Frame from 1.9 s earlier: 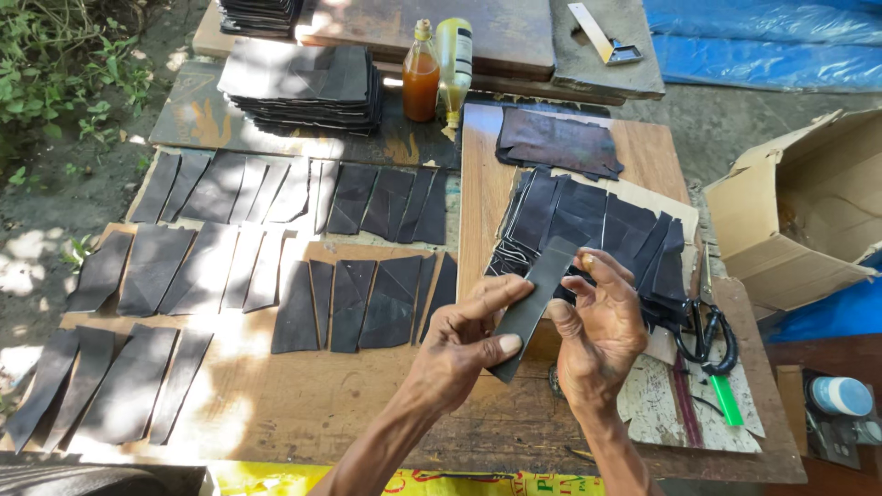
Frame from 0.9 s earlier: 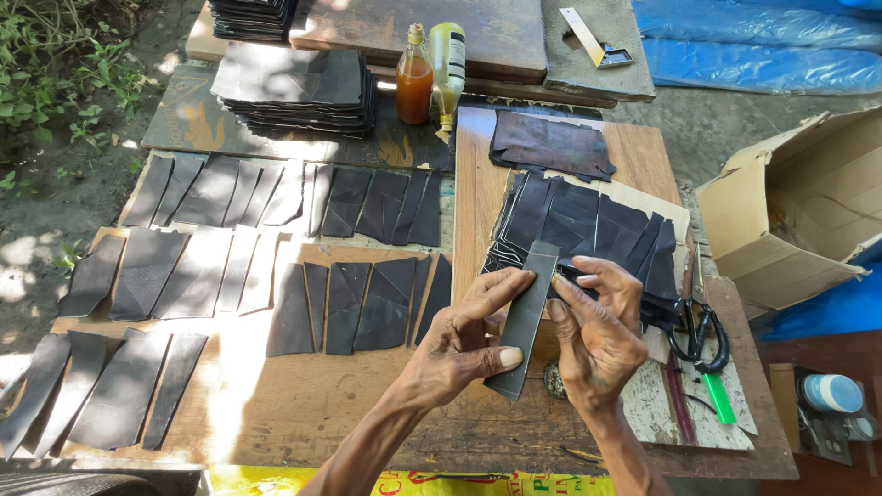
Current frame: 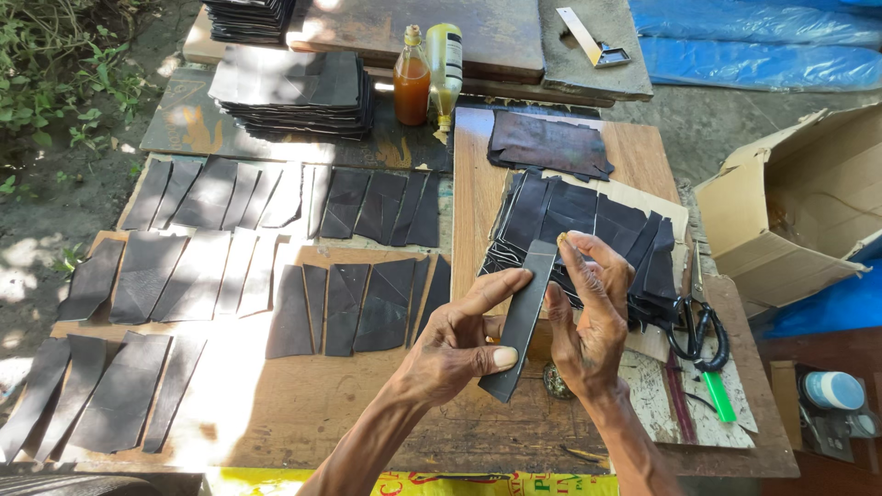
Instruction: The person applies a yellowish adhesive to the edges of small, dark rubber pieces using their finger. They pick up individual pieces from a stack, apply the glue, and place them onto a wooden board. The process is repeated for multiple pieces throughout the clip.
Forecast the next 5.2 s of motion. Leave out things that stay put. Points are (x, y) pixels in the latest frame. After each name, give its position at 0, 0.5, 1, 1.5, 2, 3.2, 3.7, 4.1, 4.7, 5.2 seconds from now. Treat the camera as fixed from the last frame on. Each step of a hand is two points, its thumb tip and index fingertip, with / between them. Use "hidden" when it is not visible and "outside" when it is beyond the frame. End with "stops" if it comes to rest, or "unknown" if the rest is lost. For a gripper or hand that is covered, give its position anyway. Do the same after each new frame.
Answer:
narrow dark rubber strip: (520, 321) (514, 303) (509, 296) (505, 286) (495, 256) (477, 244) (452, 242) (408, 240) (254, 346) (207, 407)
left hand: (514, 366)/(526, 276) (514, 347)/(516, 256) (513, 335)/(511, 246) (511, 328)/(504, 239) (508, 304)/(482, 215) (498, 285)/(457, 207) (476, 279)/(431, 206) (437, 267)/(379, 207) (235, 427)/(216, 376) (207, 475)/(207, 443)
right hand: (548, 289)/(558, 249) (546, 307)/(538, 294) (552, 329)/(531, 326) (538, 334)/(523, 328) (528, 333)/(527, 294) (508, 332)/(512, 298) (477, 323)/(491, 292) (456, 324)/(466, 294) (311, 315)/(309, 253) (233, 359)/(227, 301)

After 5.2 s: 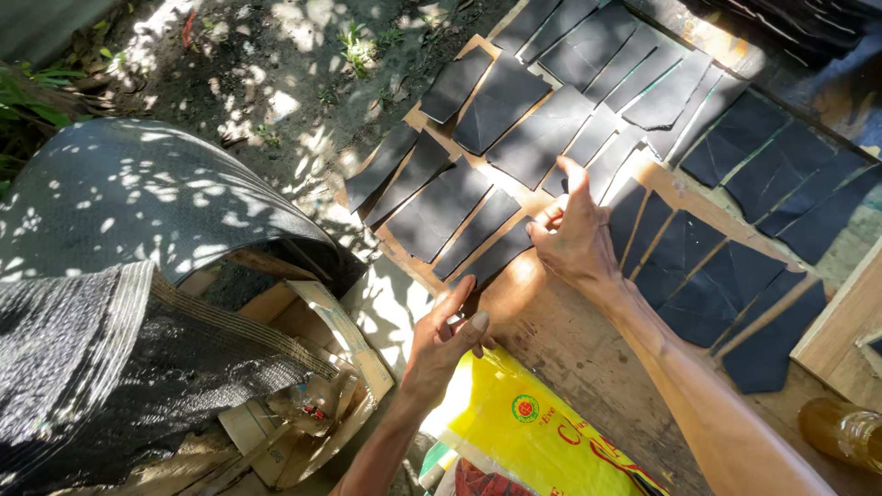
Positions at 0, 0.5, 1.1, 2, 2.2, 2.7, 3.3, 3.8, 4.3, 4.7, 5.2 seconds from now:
left hand: (481, 321)/(471, 280) (473, 304)/(472, 273) (453, 325)/(467, 309) (530, 281)/(563, 236) (586, 278)/(617, 245) outside outside outside outside outside outside
right hand: (533, 224)/(563, 162) (536, 223)/(550, 164) (537, 219)/(544, 167) (576, 328)/(578, 301) (673, 394)/(704, 348) outside outside outside outside outside outside

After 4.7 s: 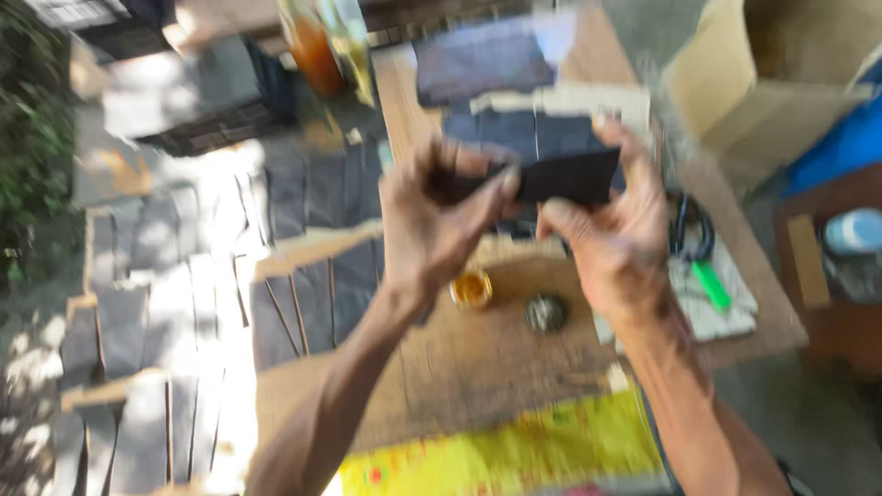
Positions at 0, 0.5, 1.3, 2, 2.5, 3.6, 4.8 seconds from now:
tapered dark rubber piece: (540, 179) (458, 266) (365, 337) (365, 328) (371, 323) (430, 339) (420, 316)
left hand: (504, 183)/(474, 175) (453, 306)/(422, 310) (374, 368)/(358, 319) (373, 350)/(352, 291) (380, 344)/(360, 286) (437, 371)/(431, 260) (431, 347)/(418, 238)
right hand: (549, 219)/(595, 129) (454, 232)/(494, 131) (504, 336)/(473, 322) (503, 332)/(467, 322) (522, 325)/(484, 318) (454, 303)/(451, 256) (468, 291)/(452, 278)

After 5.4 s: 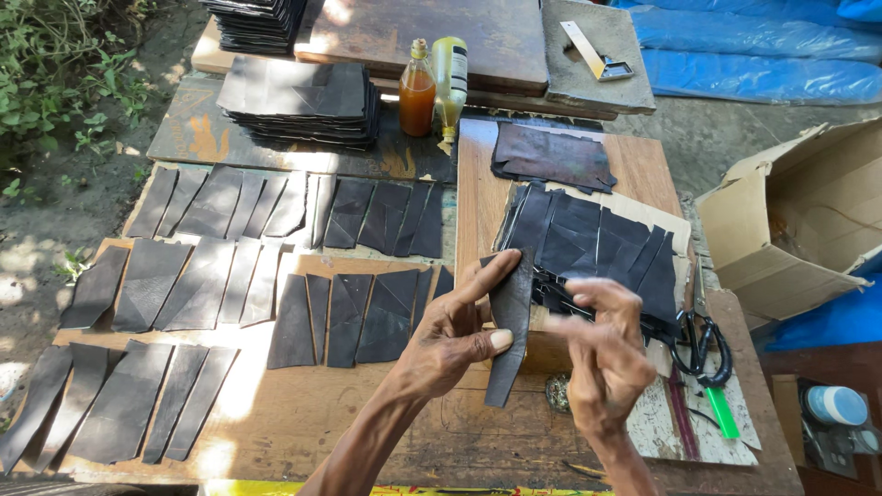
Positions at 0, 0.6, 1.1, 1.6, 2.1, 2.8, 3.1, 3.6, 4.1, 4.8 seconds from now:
tapered dark rubber piece: (510, 320) (511, 323) (509, 308) (505, 301) (500, 293) (500, 295) (481, 274) (481, 283) (486, 284) (494, 277)
left hand: (512, 346)/(514, 254) (514, 351)/(516, 260) (516, 337)/(512, 247) (513, 326)/(501, 235) (507, 321)/(495, 230) (508, 321)/(497, 231) (486, 299)/(478, 244) (483, 314)/(480, 256) (491, 326)/(487, 248) (496, 336)/(492, 242)
right hand: (563, 325)/(553, 320) (559, 307)/(564, 266) (537, 333)/(532, 295) (540, 331)/(527, 309) (551, 333)/(530, 320) (549, 328)/(529, 323) (569, 348)/(547, 347) (537, 380)/(511, 360) (553, 372)/(533, 371) (514, 347)/(516, 309)

